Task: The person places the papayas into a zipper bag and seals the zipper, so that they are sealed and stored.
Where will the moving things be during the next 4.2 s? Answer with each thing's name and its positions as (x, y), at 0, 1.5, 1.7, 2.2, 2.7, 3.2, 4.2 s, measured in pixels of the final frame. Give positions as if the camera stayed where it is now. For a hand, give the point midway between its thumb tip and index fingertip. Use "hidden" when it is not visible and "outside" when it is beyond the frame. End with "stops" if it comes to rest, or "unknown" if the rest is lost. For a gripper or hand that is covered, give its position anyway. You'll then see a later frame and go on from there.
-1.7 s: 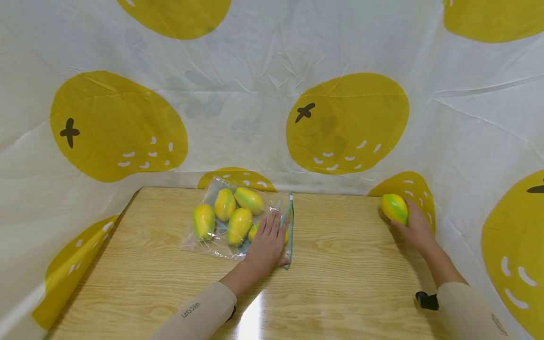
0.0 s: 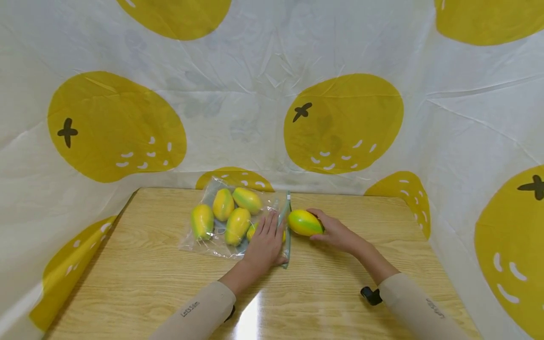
yellow-green papaya: (305, 223) (290, 228) (290, 225) (284, 224) (272, 219) (270, 217) (268, 216)
right hand: (314, 225) (300, 229) (300, 227) (301, 224) (295, 221) (295, 217) (301, 208)

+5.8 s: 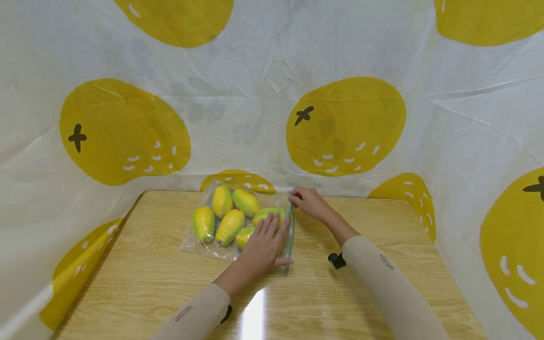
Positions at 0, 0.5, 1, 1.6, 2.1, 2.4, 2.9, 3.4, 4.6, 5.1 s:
left hand: (296, 241) (282, 222) (272, 197) (282, 186) (284, 189) (283, 189) (279, 187) (279, 186) (274, 182) (274, 182)
right hand: (295, 201) (294, 200) (292, 198) (288, 196) (287, 195) (286, 195) (289, 205) (291, 215) (305, 255) (311, 267)

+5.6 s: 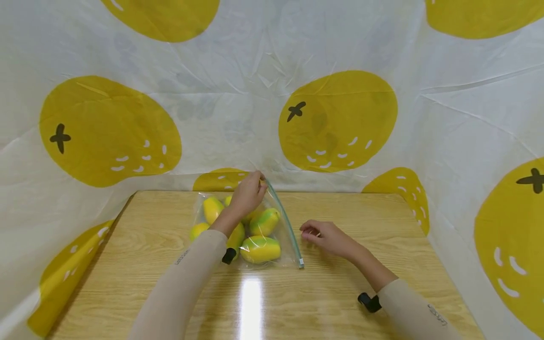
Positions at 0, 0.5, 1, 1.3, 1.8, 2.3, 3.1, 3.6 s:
yellow-green papaya: (265, 222) (265, 222) (265, 222) (266, 221) (266, 222) (282, 221) (302, 211) (303, 209)
clear zipper bag of papayas: (242, 228) (242, 228) (243, 228) (243, 229) (243, 230) (261, 227) (284, 218) (284, 216)
left hand: (272, 183) (260, 188) (213, 196) (202, 206) (211, 212) (235, 209) (261, 198) (263, 196)
right hand: (306, 236) (298, 208) (288, 204) (285, 206) (282, 213) (301, 211) (324, 203) (327, 204)

